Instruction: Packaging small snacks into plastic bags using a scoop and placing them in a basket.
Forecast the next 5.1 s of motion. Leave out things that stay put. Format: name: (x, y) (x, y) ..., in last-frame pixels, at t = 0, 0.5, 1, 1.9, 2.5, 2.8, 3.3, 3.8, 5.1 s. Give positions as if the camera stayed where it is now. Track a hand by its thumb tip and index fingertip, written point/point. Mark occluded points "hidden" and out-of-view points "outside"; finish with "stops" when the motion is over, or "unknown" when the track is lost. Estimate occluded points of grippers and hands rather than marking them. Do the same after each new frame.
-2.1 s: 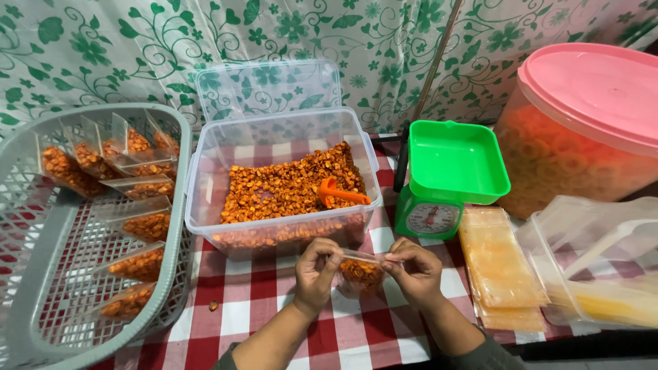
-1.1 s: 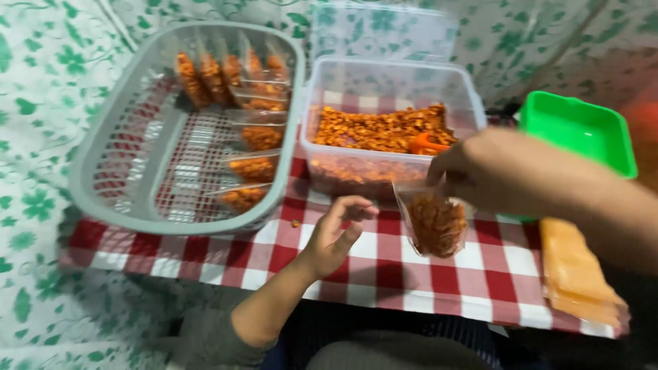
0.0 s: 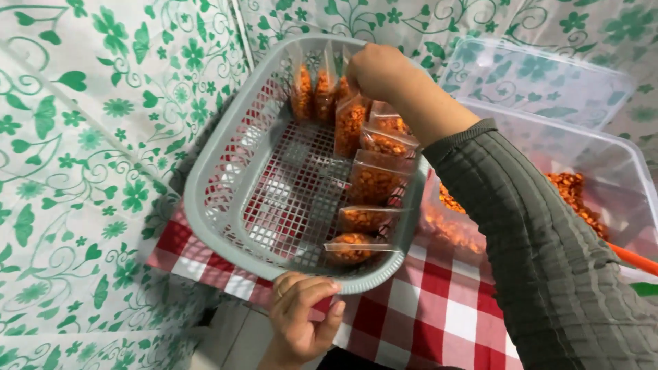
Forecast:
small clear bag filled with orange snacks: (351, 125) (346, 118) (413, 108) stops
clear plastic zip bag: outside outside outside outside outside outside outside outside (605, 286)
left hand: (341, 302)/(335, 286) (310, 301)/(303, 288) (410, 336)/(404, 317) outside/(657, 344) (594, 362)/(610, 339) (596, 361)/(611, 338) (596, 361)/(607, 338) (603, 365)/(616, 343) outside
right hand: (362, 85)/(358, 90) (366, 88)/(351, 90) (603, 276)/(597, 253) (630, 365)/outside (620, 365)/(626, 333) (633, 367)/(644, 339) outside outside outside

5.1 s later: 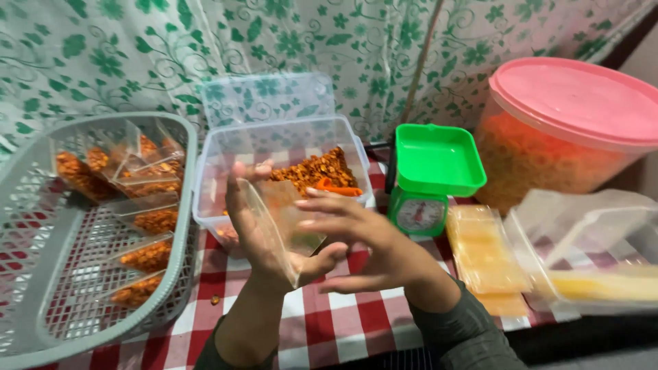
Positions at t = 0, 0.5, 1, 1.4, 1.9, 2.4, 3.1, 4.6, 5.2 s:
clear plastic zip bag: (283, 226) (327, 206) (330, 204) (331, 209) (335, 212) (333, 212) (335, 211) (320, 193) (320, 192)
left hand: (338, 248)/(248, 173) (354, 197)/(320, 176) (347, 197)/(328, 186) (351, 198)/(332, 192) (351, 202)/(336, 200) (359, 199)/(341, 194) (367, 215)/(327, 179) (339, 197)/(345, 192) (352, 215)/(344, 184)
right hand: (326, 282)/(309, 231) (351, 230)/(339, 199) (350, 212)/(337, 197) (357, 222)/(338, 201) (357, 219)/(339, 205) (357, 234)/(337, 205) (356, 226)/(343, 208) (348, 213)/(336, 202) (330, 214)/(332, 189)

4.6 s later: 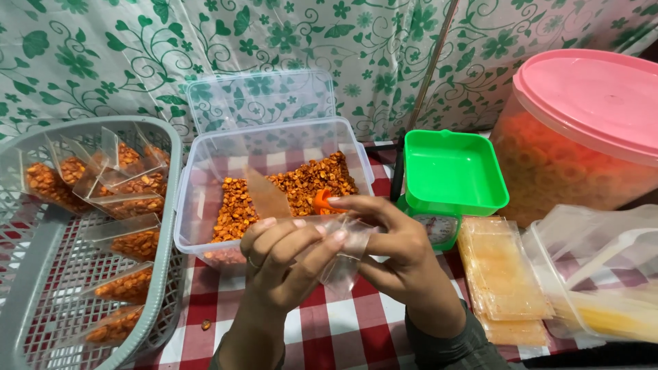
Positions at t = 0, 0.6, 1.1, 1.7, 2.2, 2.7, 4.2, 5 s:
clear plastic zip bag: (314, 234) (313, 234) (336, 238) (335, 234) (323, 196) (315, 214) (319, 214) (320, 208)
left hand: (337, 233)/(344, 235) (354, 260)/(343, 223) (337, 233)/(306, 205) (310, 216)/(291, 212) (272, 208)/(251, 174) (253, 205)/(242, 201) (252, 214)/(241, 197) (243, 204)/(241, 190)
right hand: (349, 259)/(333, 247) (326, 260)/(328, 231) (353, 266)/(359, 220) (355, 267)/(363, 217) (360, 241)/(374, 188) (362, 256)/(370, 201) (366, 254)/(370, 198) (369, 249)/(378, 194)

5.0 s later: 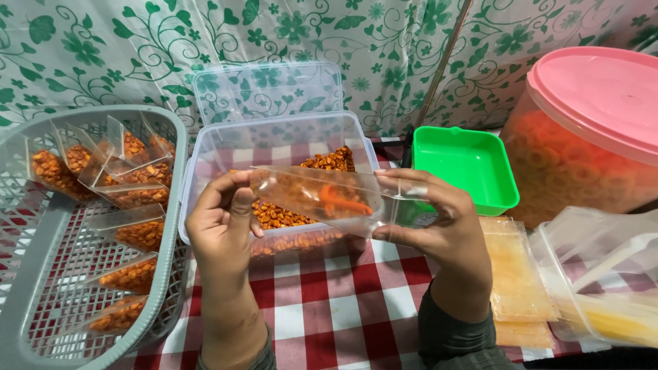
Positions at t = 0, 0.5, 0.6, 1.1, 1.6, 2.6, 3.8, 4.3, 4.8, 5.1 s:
left hand: (250, 193)/(248, 180) (262, 194)/(252, 186) (261, 192)/(253, 187) (262, 190)/(254, 191) (262, 196)/(253, 194) (250, 189)/(249, 189) (245, 202)/(238, 181) stops
right hand: (376, 242)/(387, 186) (377, 241)/(386, 181) (376, 240)/(385, 179) (374, 239)/(384, 178) (378, 239)/(384, 180) (370, 242)/(375, 184) (375, 243)/(380, 183) (371, 241)/(376, 183) stops

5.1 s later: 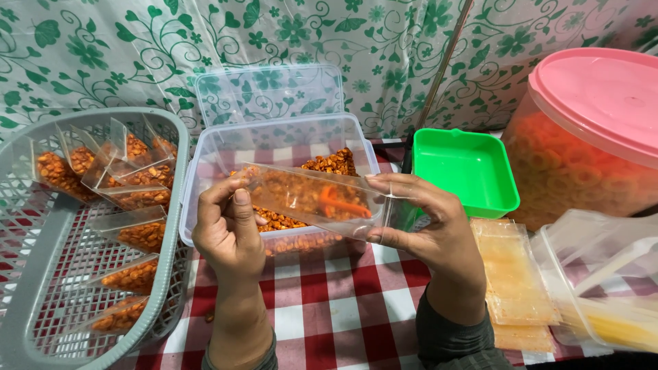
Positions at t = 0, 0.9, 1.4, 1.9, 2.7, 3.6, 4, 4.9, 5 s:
clear plastic zip bag: (319, 199) (317, 200) (319, 200) (318, 198) (283, 198) (200, 190) (161, 201) (215, 183) (215, 185)
orange plastic scoop: (340, 201) (340, 201) (340, 201) (340, 201) (340, 201) (300, 212) (283, 210) (291, 193) (296, 187)
left hand: (244, 194)/(241, 184) (240, 195)/(239, 186) (242, 192)/(238, 184) (244, 190)/(232, 174) (327, 204)/(275, 164) (259, 208)/(169, 148) (212, 217)/(134, 159) (262, 187)/(188, 139) (263, 185)/(190, 138)
right hand: (368, 243)/(372, 185) (367, 244)/(372, 186) (366, 243)/(372, 185) (364, 238)/(370, 183) (364, 208)/(365, 181) (313, 223)/(312, 208) (295, 203)/(288, 199) (280, 170)/(288, 184) (287, 157)/(294, 171)

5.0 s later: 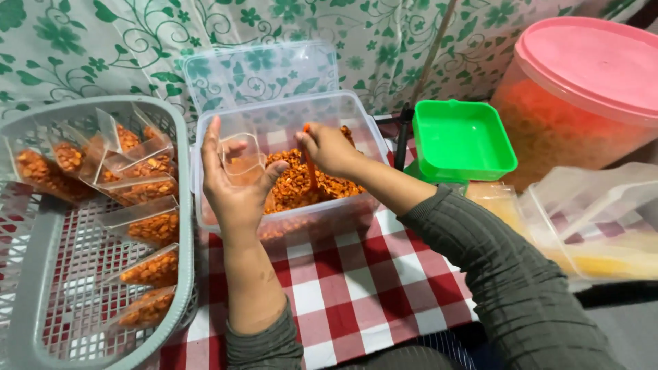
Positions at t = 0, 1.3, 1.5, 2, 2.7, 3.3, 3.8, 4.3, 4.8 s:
clear plastic zip bag: (243, 164) (276, 154) (237, 175) (234, 178) (247, 174) (300, 152) (259, 166) (243, 175) (242, 172)
orange plastic scoop: (311, 164) (303, 44) (286, 108) (287, 176) (331, 155) (333, 74) (284, 45) (289, 115) (292, 153)
left hand: (291, 161)/(213, 118) (281, 121)/(259, 100) (259, 150)/(207, 128) (272, 162)/(214, 138) (283, 163)/(232, 133) (335, 147)/(289, 108) (278, 143)/(237, 113) (276, 159)/(220, 134) (277, 156)/(221, 132)
right hand: (299, 135)/(306, 149) (312, 117)/(300, 104) (289, 117)/(282, 114) (281, 187)/(293, 182) (324, 89)/(326, 108) (322, 3)/(327, 10) (296, 87)/(282, 83) (283, 189)/(286, 186) (289, 163)/(301, 171)

